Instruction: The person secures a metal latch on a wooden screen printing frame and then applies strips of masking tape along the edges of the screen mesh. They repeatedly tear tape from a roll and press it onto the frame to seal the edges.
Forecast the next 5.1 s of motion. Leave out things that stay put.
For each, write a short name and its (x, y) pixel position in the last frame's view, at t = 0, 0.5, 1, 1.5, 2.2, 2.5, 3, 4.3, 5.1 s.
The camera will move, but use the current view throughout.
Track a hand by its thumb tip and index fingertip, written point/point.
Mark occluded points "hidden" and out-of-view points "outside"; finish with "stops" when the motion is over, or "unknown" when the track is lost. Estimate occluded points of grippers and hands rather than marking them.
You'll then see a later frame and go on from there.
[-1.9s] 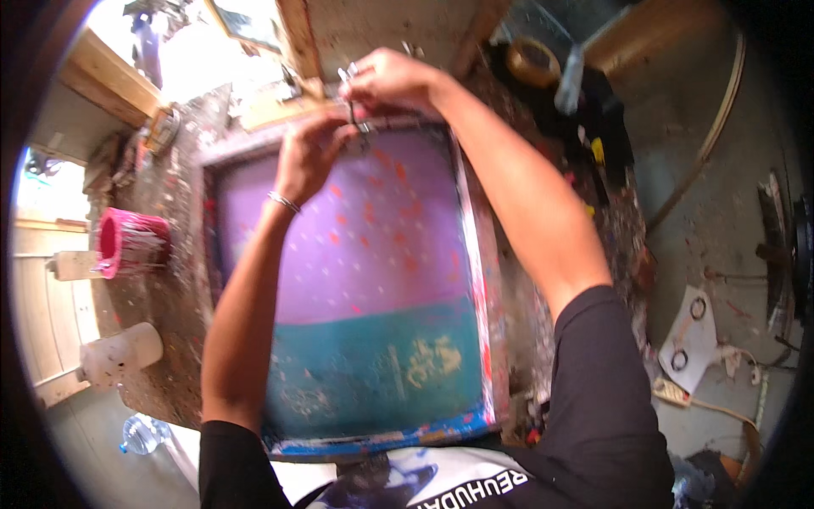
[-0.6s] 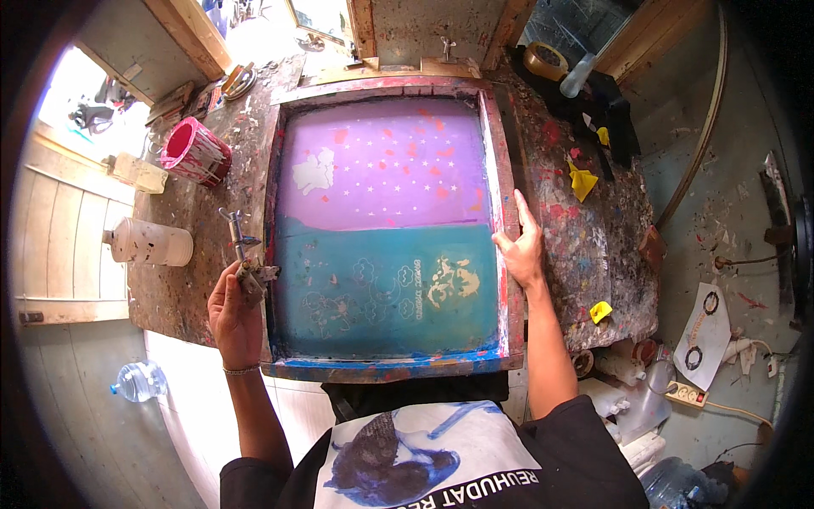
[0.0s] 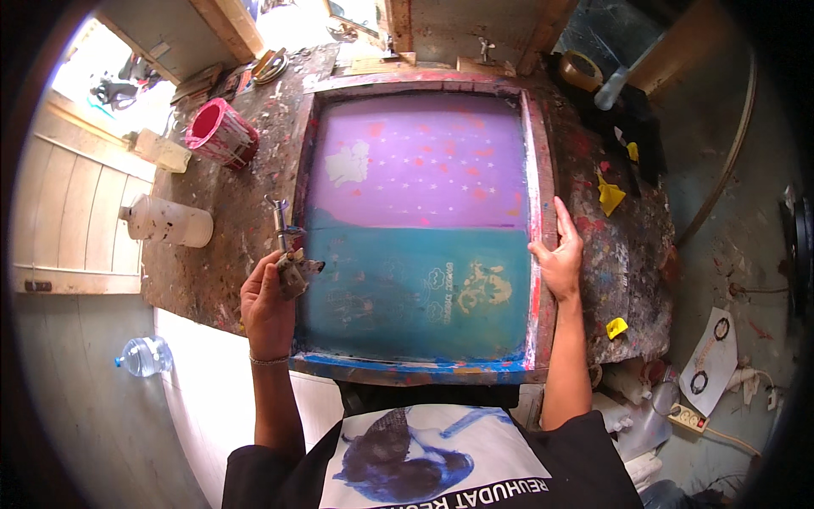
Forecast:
metal screw clamp latch: (291, 262) (269, 267) (224, 254) (174, 244) (239, 259) (274, 277) stops
wooden screen printing frame: (417, 224) (414, 232) (392, 213) (326, 217) (408, 205) (402, 226) (399, 226) (381, 226) (384, 232)
clear plastic sheet: hidden hidden (599, 277) (599, 277) (599, 277) (599, 277) (599, 277) (558, 251) (561, 230)
left hand: (263, 270)/(283, 250) (242, 274)/(263, 257) (233, 271)/(209, 251) (148, 269)/(155, 232) (220, 268)/(236, 255) (260, 271)/(270, 266) stops
right hand: (537, 242)/(555, 199) (542, 252)/(566, 200) (528, 173)/(544, 140) (447, 51)/(470, 47) (506, 208)/(533, 178) (507, 239)/(523, 211) (508, 231)/(520, 208) (613, 266)/(621, 261) (492, 269)/(524, 240)

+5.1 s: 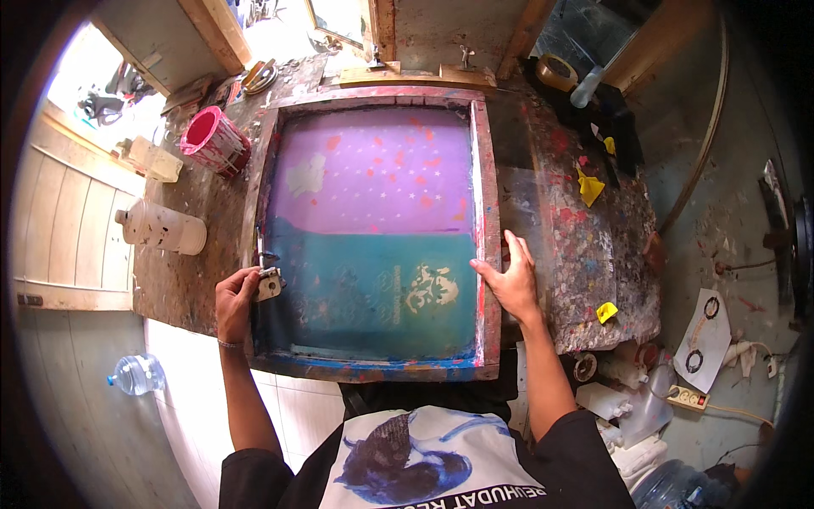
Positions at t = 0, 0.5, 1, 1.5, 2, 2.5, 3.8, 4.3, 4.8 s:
metal screw clamp latch: (267, 279) (269, 269) (272, 267) (273, 268) (270, 268) (274, 269) (399, 216) (436, 180) (425, 100)
left hand: (255, 272)/(263, 271) (256, 261)/(265, 261) (257, 260)/(267, 259) (259, 261)/(269, 260) (257, 260)/(266, 259) (259, 261)/(268, 259) (389, 217)/(389, 200) (432, 187)/(429, 169) (422, 98)/(416, 93)
right hand: (478, 262)/(507, 232) (484, 246)/(506, 222) (487, 245)/(507, 220) (492, 245)/(511, 219) (491, 245)/(509, 216) (496, 247)/(514, 217) (418, 188)/(413, 170) (426, 150)/(429, 154) (415, 81)/(423, 81)

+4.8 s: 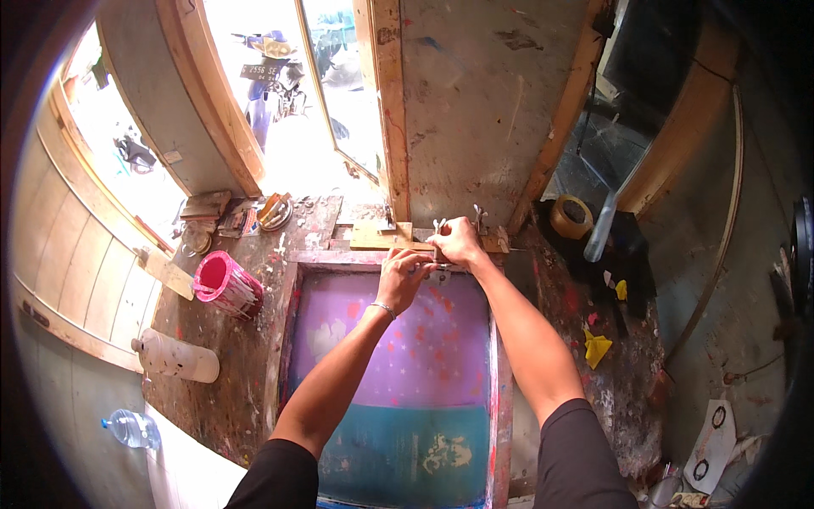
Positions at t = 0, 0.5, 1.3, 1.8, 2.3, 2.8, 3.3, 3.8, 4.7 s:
left hand: (434, 266)/(429, 259) (430, 255)/(427, 252) (435, 276)/(428, 256) (435, 275)/(428, 257) (435, 276)/(427, 258) (434, 276)/(426, 259) (435, 275)/(426, 258) (438, 271)/(426, 256) (431, 230)/(417, 226)
right hand: (428, 240)/(437, 240) (425, 237)/(437, 240) (426, 220)/(438, 238) (432, 222)/(432, 234) (422, 231)/(432, 228) (428, 222)/(426, 220) (426, 244)/(428, 237) (423, 247)/(432, 237) (446, 213)/(456, 216)

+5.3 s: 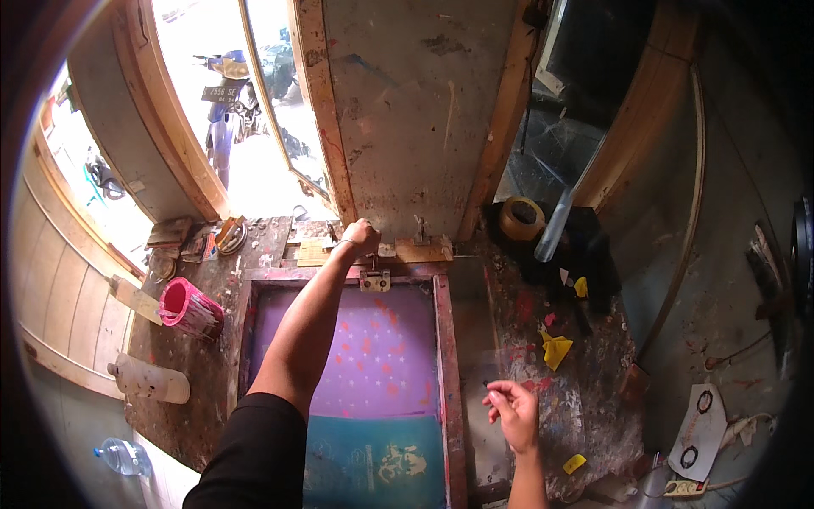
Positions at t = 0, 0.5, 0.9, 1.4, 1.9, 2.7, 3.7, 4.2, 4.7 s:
metal screw clamp latch: (375, 276) (374, 274) (375, 274) (385, 271) (398, 267) (387, 281) (417, 245) (435, 240) (419, 249)
left hand: (375, 243)/(365, 242) (375, 235)/(367, 243) (379, 234)/(370, 243) (242, 406)/(233, 396) (209, 440)/(192, 440) (211, 442)/(191, 442) (232, 435)/(203, 437) (225, 435)/(199, 436) (225, 438)/(199, 439)
right hand: (493, 393)/(489, 389) (491, 401)/(489, 394) (493, 411)/(489, 402) (412, 262)/(409, 265) (385, 229)/(396, 243) (368, 245)/(391, 248) (411, 230)/(419, 216) (417, 224)/(430, 211) (400, 227)/(423, 233)

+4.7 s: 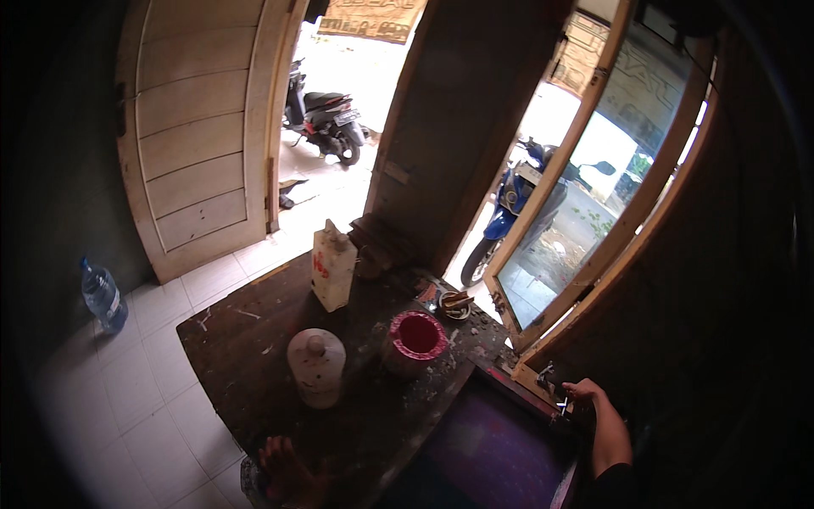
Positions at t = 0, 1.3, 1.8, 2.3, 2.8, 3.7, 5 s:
roll of tan tape: (627, 424) (627, 424) (627, 424) (627, 424) (627, 424) (621, 423) (626, 495)
left hand: (323, 460)/(286, 440) (319, 458)/(284, 440) (325, 461)/(288, 442) (311, 458)/(280, 437) (293, 444)/(267, 426) outside (622, 487)/(620, 480)
right hand: (559, 388)/(567, 400) (559, 390)/(569, 402) (562, 394)/(567, 398) (561, 394)/(571, 400) (565, 390)/(565, 398) (612, 408)/(615, 406) (633, 493)/(635, 488)

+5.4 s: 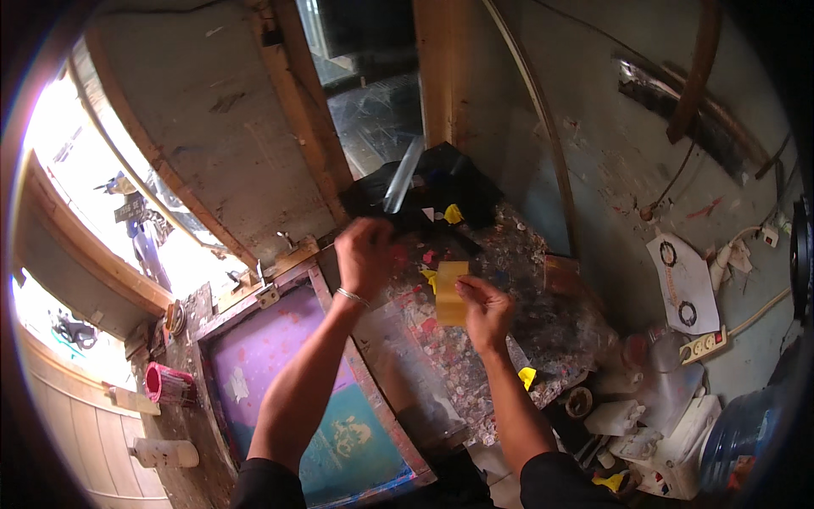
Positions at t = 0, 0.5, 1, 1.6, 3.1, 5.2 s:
roll of tan tape: (452, 293) (462, 307) (468, 338) (475, 365) (363, 440) outside
left hand: (384, 227)/(384, 225) (419, 279)/(422, 253) (384, 239)/(387, 233) (372, 235)/(375, 229) (364, 418)/(360, 415) unknown
right hand: (462, 287)/(461, 279) (472, 298)/(470, 291) (483, 326)/(482, 316) (491, 350)/(488, 342) (382, 414)/(385, 377) outside

